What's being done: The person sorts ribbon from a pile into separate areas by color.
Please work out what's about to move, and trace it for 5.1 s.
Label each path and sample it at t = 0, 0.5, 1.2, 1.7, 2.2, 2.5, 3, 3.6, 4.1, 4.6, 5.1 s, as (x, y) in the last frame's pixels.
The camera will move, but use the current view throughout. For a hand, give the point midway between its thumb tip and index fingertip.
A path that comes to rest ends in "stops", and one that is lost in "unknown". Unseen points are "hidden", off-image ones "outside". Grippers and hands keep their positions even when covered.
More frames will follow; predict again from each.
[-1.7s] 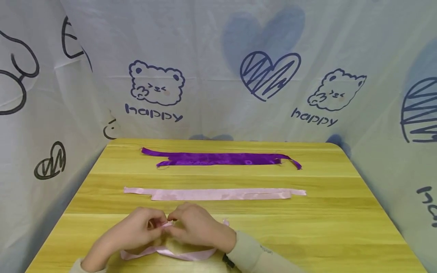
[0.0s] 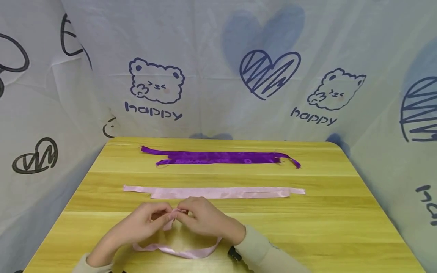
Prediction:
light pink satin ribbon: (142, 249) (144, 244) (146, 209) (167, 197) (194, 201) (184, 198) (193, 201) (196, 197) (190, 195) (199, 192) (204, 194)
left hand: (176, 214) (169, 211) (171, 201) (168, 200) (193, 201) (194, 196) (198, 200) (192, 197) (176, 196) (161, 193) (154, 196)
right hand: (175, 212) (197, 197) (224, 185) (232, 179) (198, 199) (204, 196) (201, 199) (205, 199) (220, 194) (241, 190) (252, 188)

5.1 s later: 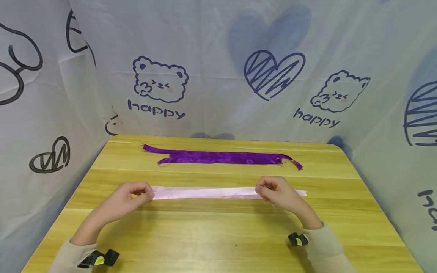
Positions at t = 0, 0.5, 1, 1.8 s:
light pink satin ribbon: (205, 193) (206, 195) (212, 198) (214, 203)
left hand: (155, 194) (147, 193) (144, 195) (146, 200)
right hand: (254, 188) (265, 189) (277, 196) (283, 200)

